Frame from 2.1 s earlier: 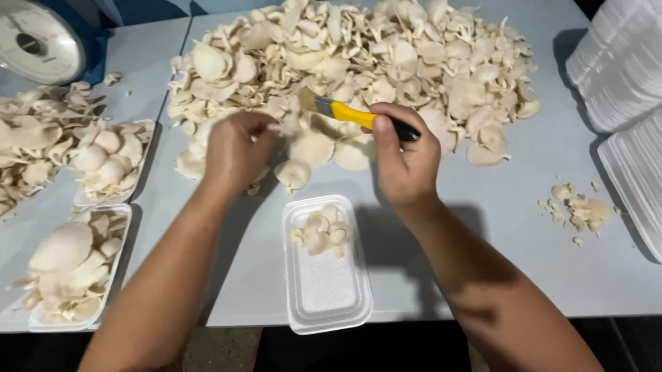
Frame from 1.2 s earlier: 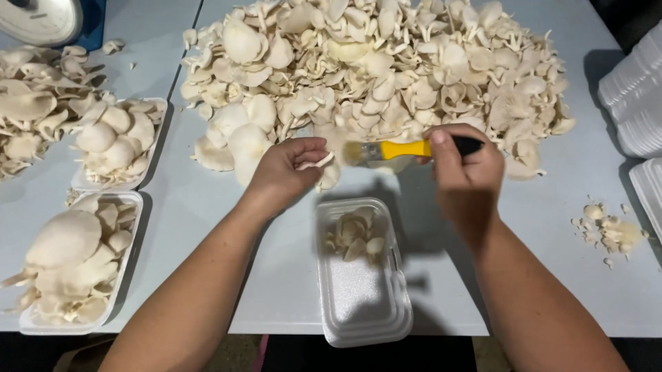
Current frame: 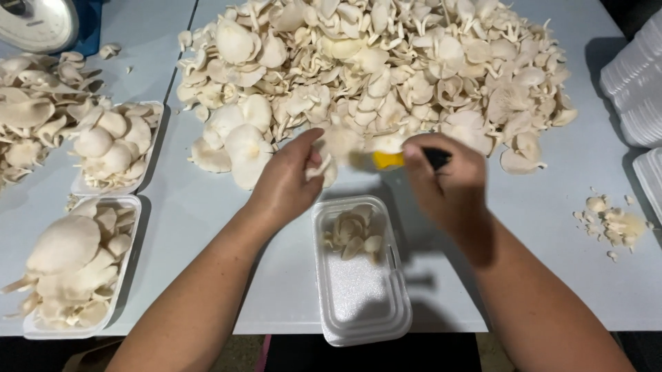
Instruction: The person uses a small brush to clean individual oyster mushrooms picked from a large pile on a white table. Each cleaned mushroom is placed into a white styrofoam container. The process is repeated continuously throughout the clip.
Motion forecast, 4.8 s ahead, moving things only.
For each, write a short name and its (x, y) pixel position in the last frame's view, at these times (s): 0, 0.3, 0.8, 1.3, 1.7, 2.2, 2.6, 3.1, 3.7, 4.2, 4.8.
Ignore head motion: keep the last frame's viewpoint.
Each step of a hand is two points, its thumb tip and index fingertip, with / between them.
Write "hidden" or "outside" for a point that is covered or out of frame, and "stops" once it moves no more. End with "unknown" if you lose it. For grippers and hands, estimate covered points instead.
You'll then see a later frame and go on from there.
yellow and black brush: (395, 159) (392, 155) (394, 156) (415, 146) (422, 141) (426, 141) (413, 146) (415, 152) (432, 140) (444, 130) (442, 131)
small oyster mushroom: (321, 167) (312, 166) (314, 166) (311, 161) (312, 155) (320, 152) (314, 148) (324, 168) (329, 166) (324, 184) (347, 232)
left hand: (317, 179)/(320, 132) (312, 157)/(324, 142) (316, 157)/(329, 149) (319, 173)/(326, 156) (314, 164)/(321, 148) (321, 165)/(324, 169) (320, 158)/(316, 142) (321, 180)/(334, 157) (328, 186)/(335, 140) (325, 191)/(343, 172) (348, 257)/(377, 228)
right hand: (409, 148)/(402, 156) (430, 141)/(413, 146) (420, 138)/(406, 145) (437, 126)/(426, 138) (453, 117)/(438, 129) (458, 116)/(440, 126) (457, 116)/(433, 129) (459, 115)/(435, 133) (478, 112)/(454, 124) (480, 104)/(471, 115) (476, 106)/(461, 116)

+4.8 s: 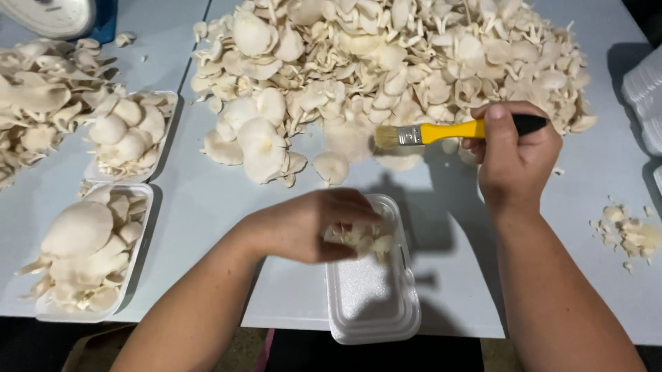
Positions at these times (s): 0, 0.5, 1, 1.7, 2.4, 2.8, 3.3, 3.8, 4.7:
yellow and black brush: (458, 130) (453, 134) (445, 135) (442, 136) (439, 137) (433, 139) (408, 132) (407, 132) (436, 122)
small oyster mushroom: (357, 229) (349, 221) (341, 224) stops
large oyster mushroom cap: (240, 112) (240, 112) (240, 112) (212, 96) (291, 121) stops
small oyster mushroom: hidden hidden hidden hidden hidden (203, 98) (292, 121) (316, 138) (357, 223)
left hand: (358, 255)/(388, 226) (344, 236)/(353, 234) (201, 109)/(203, 95) (203, 114)/(203, 101) (195, 109)/(197, 91) (216, 121)/(220, 124) (287, 128)/(289, 115) (307, 139)/(317, 132) (329, 162)/(339, 158)
right hand: (495, 106)/(478, 116) (483, 113)/(472, 119) (476, 113)/(466, 122) (470, 115)/(462, 120) (463, 119)/(457, 124) (455, 122)/(449, 126) (448, 125)/(434, 121) (447, 119)/(429, 122) (469, 113)/(455, 116)

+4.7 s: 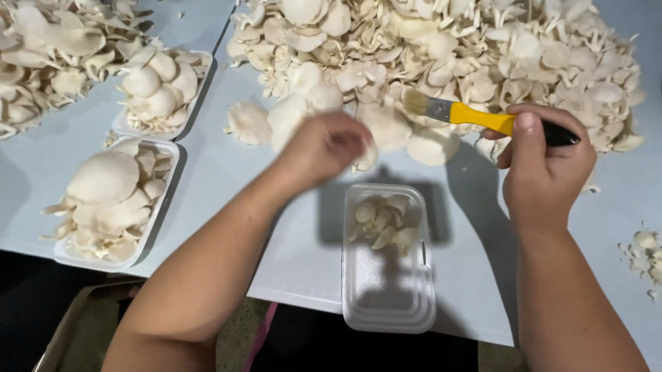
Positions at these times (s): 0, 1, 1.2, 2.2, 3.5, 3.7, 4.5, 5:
yellow and black brush: (488, 120) (471, 129) (464, 133) (461, 138) (464, 140) (464, 142) (458, 133) (449, 137)
small oyster mushroom cluster: hidden hidden hidden hidden hidden hidden (356, 111) (358, 137)
left hand: (364, 147)/(376, 144) (250, 94)/(274, 76) (264, 93)/(277, 73) (263, 95)/(271, 73) (260, 90)/(275, 82) (258, 79)/(266, 79) (352, 118)/(355, 95) (355, 139)/(361, 120)
right hand: (528, 115)/(509, 116) (496, 130)/(493, 121) (487, 134)/(486, 125) (482, 138)/(481, 128) (481, 142)/(471, 138) (475, 144)/(473, 135) (499, 129)/(482, 128) (491, 130)/(474, 129)

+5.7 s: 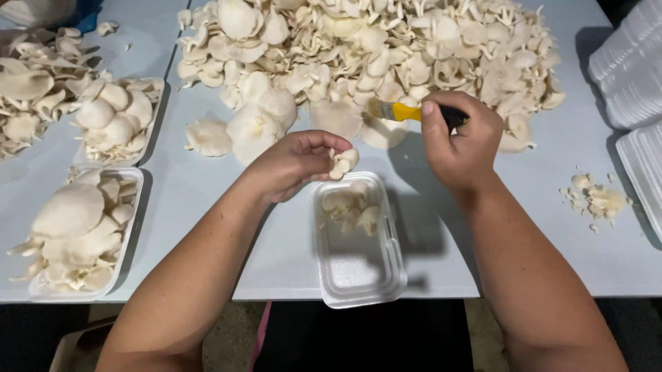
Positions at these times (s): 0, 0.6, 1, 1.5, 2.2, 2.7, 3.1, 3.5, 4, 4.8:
yellow and black brush: (414, 113) (412, 116) (411, 117) (412, 116) (410, 118) (412, 116) (410, 118) (411, 118) (415, 116) (475, 56)
small oyster mushroom cluster: (343, 162) (339, 192) (340, 191) (343, 180) (351, 194) (334, 208) (334, 214) (330, 206) (346, 217) (346, 217)
left hand: (333, 166)/(347, 148) (335, 211)/(357, 190) (344, 202)/(356, 196) (340, 172)/(348, 168) (370, 181)/(366, 189) (331, 185)/(317, 203) (319, 223)/(300, 222) (316, 206)/(326, 204) (325, 207)/(320, 212) (335, 183)/(337, 171)
right hand: (431, 99)/(422, 105) (429, 100)/(419, 107) (422, 109)/(419, 112) (424, 108)/(422, 111) (423, 110)/(418, 115) (423, 109)/(421, 112) (422, 111)/(417, 114) (422, 112)/(420, 111) (428, 110)/(421, 111) (491, 69)/(490, 54)

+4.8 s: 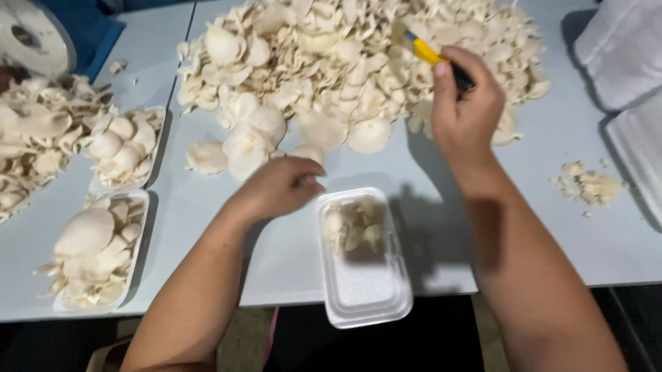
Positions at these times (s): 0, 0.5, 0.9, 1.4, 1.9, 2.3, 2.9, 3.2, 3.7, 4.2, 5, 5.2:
yellow and black brush: (429, 54) (428, 49) (418, 58) (349, 119) (350, 121) (344, 125) (346, 119) (369, 106) (359, 116) (368, 112) (383, 101) (385, 102)
round-capped oyster mushroom: hidden hidden (313, 22) (283, 127) (282, 145) (268, 137) (284, 138) (301, 136) (296, 139) (282, 136) (359, 206) (356, 202)
left hand: (319, 187)/(323, 175) (340, 7)/outside (319, 30)/(312, 12) (289, 131)/(286, 119) (284, 155)/(282, 147) (267, 144)/(270, 134) (281, 129)/(282, 118) (297, 129)/(295, 124) (293, 134)/(288, 136) (274, 108)/(272, 128) (377, 222)/(352, 220) (348, 202)/(361, 193)
right hand: (444, 64)/(444, 50) (426, 73)/(430, 55) (421, 78)/(423, 62) (380, 105)/(364, 105) (374, 110)/(364, 110) (363, 119)/(353, 116) (377, 102)/(366, 107) (394, 91)/(383, 98) (383, 100)/(373, 105) (393, 94)/(383, 101) (397, 91)/(394, 89) (398, 91)/(396, 89)

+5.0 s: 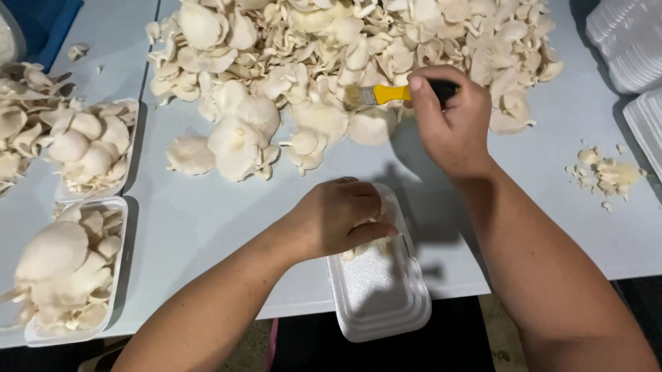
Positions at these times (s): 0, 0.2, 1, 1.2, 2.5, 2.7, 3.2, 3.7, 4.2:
yellow and black brush: (398, 93) (399, 93) (387, 103) (373, 101) (367, 108) (378, 103) (395, 93) (390, 101) (378, 103)
stemmed oyster mushroom: (305, 143) (305, 143) (300, 135) (287, 115) (292, 124) (301, 138) (349, 219) stops
small oyster mushroom: hidden hidden hidden hidden hidden hidden hidden (311, 146) (308, 125)
left hand: (394, 231)/(364, 227) (358, 205)/(373, 196) (293, 132)/(296, 124) (279, 116)/(286, 110) (284, 121)/(291, 105) (296, 136)/(295, 125) (335, 189)/(337, 176) (280, 151)/(284, 157) (293, 137)/(313, 125)
right hand: (416, 81)/(410, 78) (417, 81)/(412, 78) (412, 87)/(400, 88) (416, 88)/(396, 89) (407, 84)/(390, 91) (412, 82)/(397, 91) (426, 70)/(414, 78) (415, 82)/(407, 87) (413, 76)/(393, 87)

